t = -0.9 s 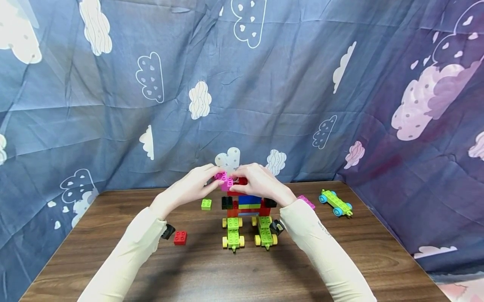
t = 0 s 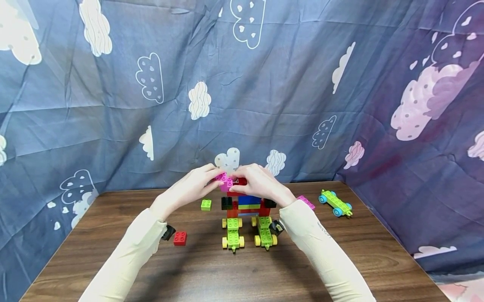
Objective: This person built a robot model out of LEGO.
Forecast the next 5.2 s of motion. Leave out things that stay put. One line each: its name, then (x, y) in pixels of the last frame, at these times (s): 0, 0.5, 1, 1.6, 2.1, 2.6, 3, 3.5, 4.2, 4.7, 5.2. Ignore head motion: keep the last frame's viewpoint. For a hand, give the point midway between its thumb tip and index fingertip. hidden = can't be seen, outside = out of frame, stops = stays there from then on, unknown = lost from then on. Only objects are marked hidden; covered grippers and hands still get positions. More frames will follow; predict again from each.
pink square brick: (310, 206) (310, 206) (310, 206) (310, 206) (310, 206) (309, 207) (309, 208) (308, 217) (306, 210) (297, 190) (285, 181)
right hand: (236, 185) (236, 185) (241, 183) (275, 173) (306, 184) (318, 205) (316, 211) (318, 215) (313, 210) (303, 192) (291, 182)

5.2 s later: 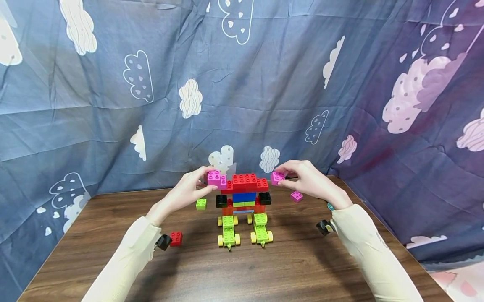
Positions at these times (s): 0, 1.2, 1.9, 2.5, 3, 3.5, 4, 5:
pink square brick: (278, 178) (268, 178) stops
right hand: (285, 179) (274, 179) (272, 180) (271, 181) (272, 181) (273, 182) (288, 175) (301, 201)

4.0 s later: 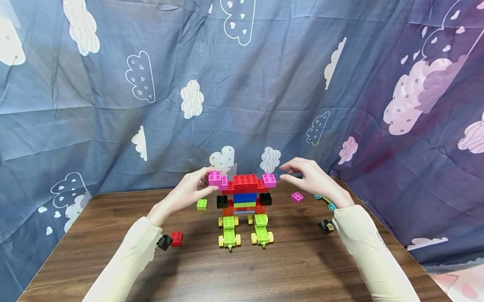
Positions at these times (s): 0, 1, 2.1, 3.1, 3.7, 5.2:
pink square brick: (297, 197) (298, 199) (299, 212) (292, 190) (287, 178) (277, 173)
left hand: (225, 181) (226, 181) (226, 182) (225, 182) (227, 180) (250, 173)
right hand: (289, 175) (301, 202) (307, 213) (300, 192) (296, 181) (285, 175)

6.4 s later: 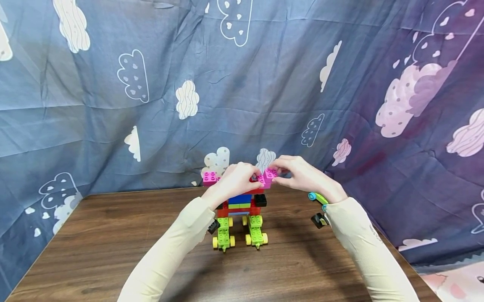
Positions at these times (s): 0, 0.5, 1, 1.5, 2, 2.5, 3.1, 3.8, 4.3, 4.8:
left hand: (270, 182) (270, 182) (270, 182) (269, 182) (269, 182) (269, 181) (269, 182) (269, 180) (254, 174) (232, 169)

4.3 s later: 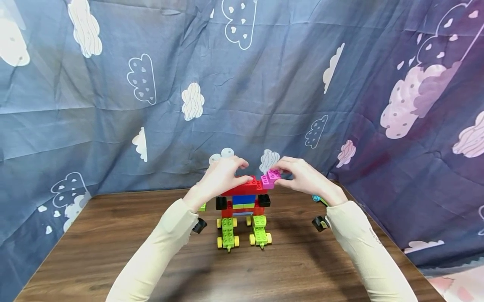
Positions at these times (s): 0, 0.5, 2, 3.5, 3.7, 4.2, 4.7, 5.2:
red square brick: hidden (174, 241) (173, 239) (179, 195) (180, 187) (189, 173) (206, 164) (229, 164)
left hand: (257, 174) (236, 169) (181, 239) (185, 197) (186, 188) (194, 173) (213, 164) (235, 165)

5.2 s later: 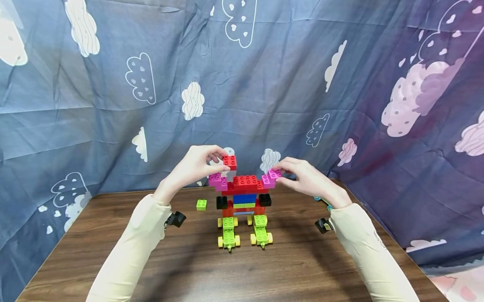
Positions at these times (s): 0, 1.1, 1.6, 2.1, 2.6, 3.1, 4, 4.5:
red square brick: (229, 163) (245, 174) stops
left hand: (236, 164) (251, 175) stops
right hand: (282, 176) (282, 177) (282, 177) (282, 177) (276, 173) (259, 176) stops

